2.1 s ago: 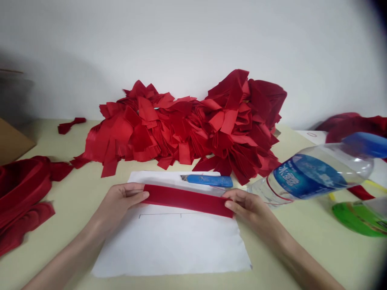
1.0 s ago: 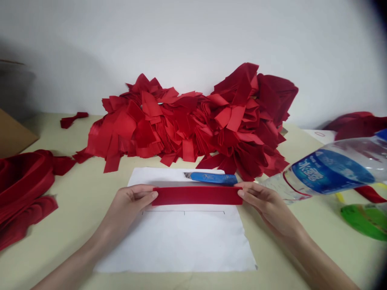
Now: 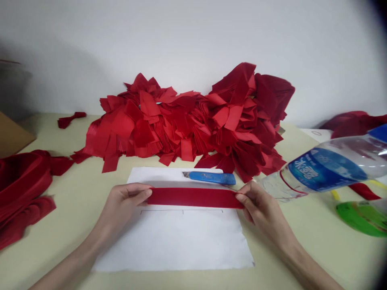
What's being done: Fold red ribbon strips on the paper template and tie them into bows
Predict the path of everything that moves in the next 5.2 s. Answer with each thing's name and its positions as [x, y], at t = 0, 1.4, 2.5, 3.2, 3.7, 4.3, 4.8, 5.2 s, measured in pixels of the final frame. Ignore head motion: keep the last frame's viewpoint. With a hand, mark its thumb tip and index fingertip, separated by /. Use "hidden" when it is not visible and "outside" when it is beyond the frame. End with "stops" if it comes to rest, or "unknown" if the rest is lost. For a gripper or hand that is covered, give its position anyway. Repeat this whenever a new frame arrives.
red ribbon strip: [193, 197] [190, 213] [197, 216] [191, 215] stops
left hand: [154, 189]/[153, 190] [158, 195]/[155, 208] [166, 218]/[177, 217] [190, 261]/[182, 216] [190, 266]/[185, 218] [189, 264]/[185, 217] [190, 262]/[185, 216] [191, 273]/[189, 237]
right hand: [234, 191]/[241, 200] [239, 199]/[240, 203] [227, 204]/[230, 210] [230, 201]/[235, 207] [230, 202]/[235, 208] [229, 201]/[233, 208] [228, 206]/[234, 212] [227, 206]/[233, 213]

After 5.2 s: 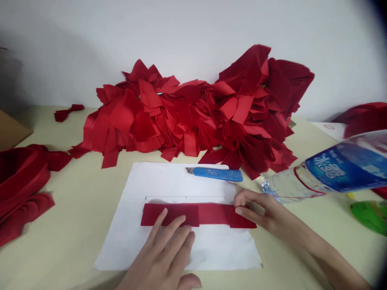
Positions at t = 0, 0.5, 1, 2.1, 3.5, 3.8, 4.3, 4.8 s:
red ribbon strip: [198, 214] [198, 214] [197, 214] [197, 213] [186, 214] stops
left hand: [197, 275]/[194, 237] [195, 274]/[195, 239] [195, 266]/[193, 237] [194, 256]/[189, 221] [191, 252]/[189, 221] [191, 252]/[191, 221] [194, 252]/[190, 221] [179, 211]/[189, 218]
right hand: [235, 206]/[241, 212] [234, 205]/[241, 212] [235, 206]/[241, 213] [247, 195]/[249, 200] [233, 219]/[224, 217] [235, 220]/[228, 218] [232, 221]/[225, 216] [194, 223]/[193, 227]

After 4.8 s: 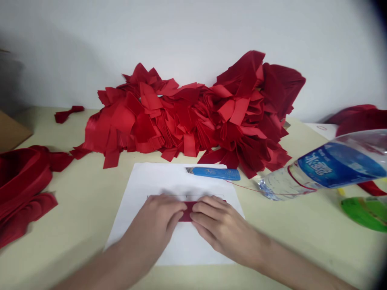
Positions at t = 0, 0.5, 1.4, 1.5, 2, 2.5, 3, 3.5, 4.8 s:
red ribbon strip: [187, 211] [187, 212] [190, 212] [191, 211] [190, 217] [189, 219] [189, 218] [189, 215] [188, 213]
left hand: [179, 209]/[189, 215] [180, 200]/[183, 207] [186, 204]/[189, 215] [187, 201]/[189, 213] [186, 231]/[194, 223] [186, 219]/[190, 233] [186, 218]/[191, 226] [181, 210]/[187, 220] [178, 211]/[180, 224]
right hand: [194, 220]/[193, 224] [196, 222]/[195, 225] [194, 202]/[195, 212] [195, 204]/[195, 207] [219, 215]/[215, 198] [191, 233]/[194, 229] [195, 222]/[193, 228] [197, 212]/[196, 215] [198, 215]/[196, 219]

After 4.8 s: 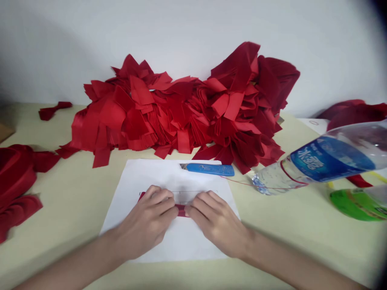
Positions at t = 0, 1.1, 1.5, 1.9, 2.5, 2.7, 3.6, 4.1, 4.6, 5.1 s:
left hand: [171, 209]/[173, 222] [175, 217]/[179, 221] [178, 211]/[176, 222] [177, 210]/[175, 220] [181, 210]/[176, 222] [177, 213]/[176, 221] unknown
right hand: [192, 212]/[190, 216] [191, 226]/[192, 223] [188, 213]/[191, 216] [187, 210]/[191, 213] [186, 211]/[191, 212] [188, 212]/[191, 212] [186, 225]/[189, 221] [184, 213]/[186, 212] [184, 209]/[189, 210] [187, 206]/[190, 210]

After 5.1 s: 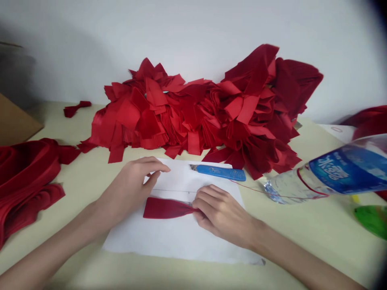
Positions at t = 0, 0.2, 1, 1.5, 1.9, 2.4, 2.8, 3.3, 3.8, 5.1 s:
red ribbon strip: [192, 209] [196, 207] [190, 210] [190, 208] [191, 208] [192, 208] [194, 199] [193, 197] [191, 196] [191, 194]
left hand: [159, 170]/[169, 170] [165, 166]/[176, 170] [189, 208]/[191, 213] [184, 204]/[189, 216] [185, 205]/[188, 219] [189, 204]/[191, 217] [185, 199]/[192, 204] [185, 196]/[192, 200] [189, 193]/[193, 198] [178, 181]/[184, 185]
right hand: [195, 207]/[198, 211] [198, 206]/[201, 210] [193, 209]/[195, 210] [198, 213]/[197, 208] [231, 217]/[230, 204] [228, 209]/[228, 204] [229, 201]/[229, 201] [231, 194]/[230, 196] [226, 199]/[229, 196] [196, 194]/[192, 197]

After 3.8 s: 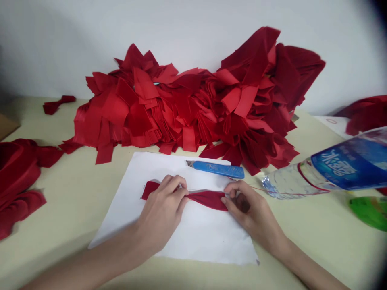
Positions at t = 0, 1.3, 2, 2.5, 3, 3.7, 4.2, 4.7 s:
red ribbon strip: [187, 196] [187, 195] [187, 195] [188, 197] [174, 187] [192, 208] [179, 195] [179, 195]
thin red thread: [253, 187] [253, 187] [253, 187] [253, 187] [253, 187] [253, 187] [238, 176] [231, 191]
left hand: [185, 193]/[190, 199] [172, 182]/[179, 185] [179, 194]/[184, 200] [184, 195]/[191, 201] [175, 183]/[181, 182] [190, 204]/[194, 205] [179, 191]/[183, 192] [179, 191]/[182, 191]
right hand: [224, 198]/[227, 195] [192, 195]/[188, 198] [192, 195]/[189, 198] [191, 197]/[189, 198] [228, 165]/[224, 162] [195, 196]/[191, 201] [242, 173]/[238, 178] [235, 199]/[234, 206]

